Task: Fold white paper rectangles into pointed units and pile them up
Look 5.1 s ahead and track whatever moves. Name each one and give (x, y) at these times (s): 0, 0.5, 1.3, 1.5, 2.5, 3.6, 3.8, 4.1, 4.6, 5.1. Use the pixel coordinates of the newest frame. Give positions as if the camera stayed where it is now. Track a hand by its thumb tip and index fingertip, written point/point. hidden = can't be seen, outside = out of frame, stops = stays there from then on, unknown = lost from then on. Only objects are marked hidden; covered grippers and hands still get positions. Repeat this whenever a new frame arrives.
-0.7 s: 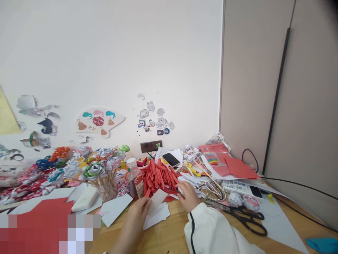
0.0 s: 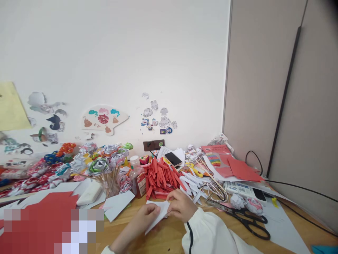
white paper rectangle: (158, 216) (162, 206) (166, 208) (166, 207) (167, 199) (163, 213) (162, 204) (161, 215) (161, 221) (160, 223)
left hand: (162, 207)/(161, 218) (166, 208)/(164, 212) (168, 208)/(166, 215) (169, 213)/(166, 215) (168, 211)/(163, 212) (167, 204)/(168, 205) (165, 203)/(167, 205) (165, 204)/(166, 203) (166, 204)/(167, 207) (166, 204)/(166, 209)
right hand: (167, 214)/(167, 214) (170, 201)/(171, 200) (169, 200)/(171, 201) (171, 197)/(173, 198) (177, 188)/(177, 197) (169, 199)/(167, 201) (168, 199)/(168, 202) (168, 199)/(167, 204) (165, 206)/(168, 204) (166, 209)/(166, 203)

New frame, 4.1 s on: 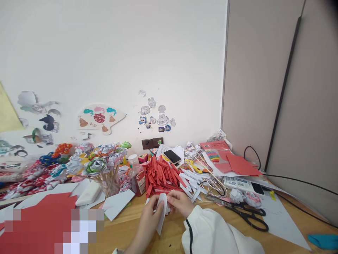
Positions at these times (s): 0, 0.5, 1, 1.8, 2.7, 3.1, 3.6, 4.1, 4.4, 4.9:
white paper rectangle: (162, 212) (162, 218) (161, 220) (163, 223) (163, 223) (164, 226) (166, 226) (167, 227) (169, 226) (170, 219)
left hand: (165, 201)/(166, 201) (166, 201)/(167, 205) (166, 201)/(167, 207) (169, 206)/(168, 210) (167, 204)/(164, 210) (166, 202)/(165, 207) (165, 201)/(165, 203) (165, 204)/(165, 207) (166, 206)/(166, 210) (164, 205)/(163, 213)
right hand: (168, 197)/(167, 201) (166, 203)/(168, 201) (166, 206)/(166, 200) (168, 204)/(168, 204) (168, 207)/(165, 203) (168, 208)/(164, 204) (168, 207)/(166, 206) (167, 207)/(167, 208) (168, 207)/(168, 210) (169, 205)/(167, 206)

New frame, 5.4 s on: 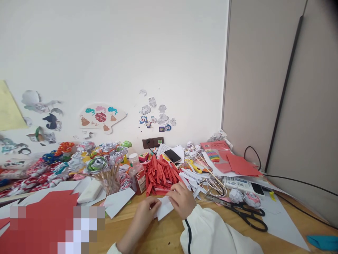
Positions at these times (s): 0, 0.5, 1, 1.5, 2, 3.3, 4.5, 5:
white paper rectangle: (165, 207) (163, 193) (163, 191) (164, 191) (163, 195) (162, 219) (164, 219) (164, 220)
left hand: (162, 202)/(161, 208) (164, 200)/(160, 201) (164, 199)/(162, 201) (169, 202)/(165, 203) (169, 205)/(167, 204) (167, 200)/(165, 209) (166, 205)/(166, 205) (165, 199)/(164, 204)
right hand: (170, 199)/(166, 198) (165, 206)/(164, 204) (167, 201)/(167, 201) (169, 199)/(168, 197) (169, 199)/(167, 193) (166, 207)/(166, 201) (169, 203)/(167, 203) (168, 204)/(165, 204)

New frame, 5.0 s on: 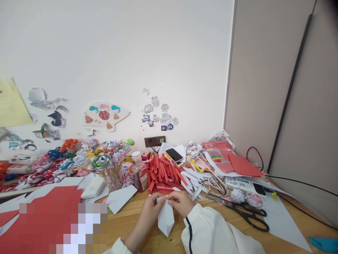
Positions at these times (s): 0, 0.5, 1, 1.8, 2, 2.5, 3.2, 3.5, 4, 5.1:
white paper rectangle: (166, 217) (167, 216) (168, 213) (167, 213) (168, 214) (168, 212) (166, 219) (168, 221) (170, 220) (166, 197)
left hand: (167, 197)/(166, 202) (167, 196)/(166, 203) (162, 195)/(166, 199) (167, 200)/(167, 200) (168, 201)/(166, 202) (165, 198)/(168, 200) (167, 203)/(165, 205) (168, 205)/(163, 211) (168, 206)/(164, 209) (162, 194)/(161, 194)
right hand: (169, 202)/(166, 201) (169, 200)/(169, 203) (170, 198)/(169, 201) (169, 198)/(170, 200) (170, 199)/(170, 200) (170, 197)/(170, 199) (168, 201)/(169, 203) (169, 205)/(169, 205) (169, 203)/(168, 204) (171, 194)/(170, 193)

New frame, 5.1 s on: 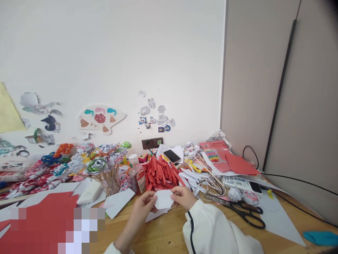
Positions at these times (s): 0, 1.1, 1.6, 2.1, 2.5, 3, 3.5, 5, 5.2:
white paper rectangle: (164, 200) (167, 206) (167, 206) (166, 206) (167, 206) (166, 205) (164, 199) (165, 203) (166, 203)
left hand: (160, 196)/(159, 196) (165, 202)/(163, 204) (165, 203)/(162, 207) (164, 202)/(159, 207) (164, 202)/(160, 207) (166, 204)/(162, 207) (160, 197)/(158, 197) (164, 200)/(164, 201) (164, 199)/(163, 200)
right hand: (169, 196)/(169, 195) (169, 201)/(167, 199) (169, 202)/(167, 200) (171, 201)/(169, 194) (173, 199)/(170, 191) (169, 197)/(169, 189) (166, 202)/(167, 200) stops

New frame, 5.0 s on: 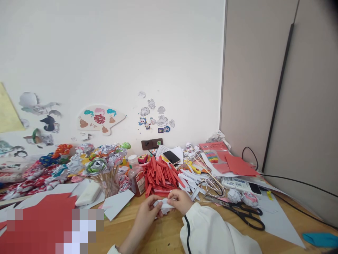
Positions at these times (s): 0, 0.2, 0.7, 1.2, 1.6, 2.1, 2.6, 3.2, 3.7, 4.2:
white paper rectangle: (165, 205) (165, 205) (165, 204) (165, 203) (165, 204) (163, 205) (161, 203) (160, 199) stops
left hand: (164, 201)/(163, 202) (163, 200)/(163, 202) (162, 200)/(161, 204) (161, 198)/(159, 203) (163, 201)/(161, 203) (161, 203)/(159, 203) (161, 201)/(159, 193) (157, 194)/(155, 201) stops

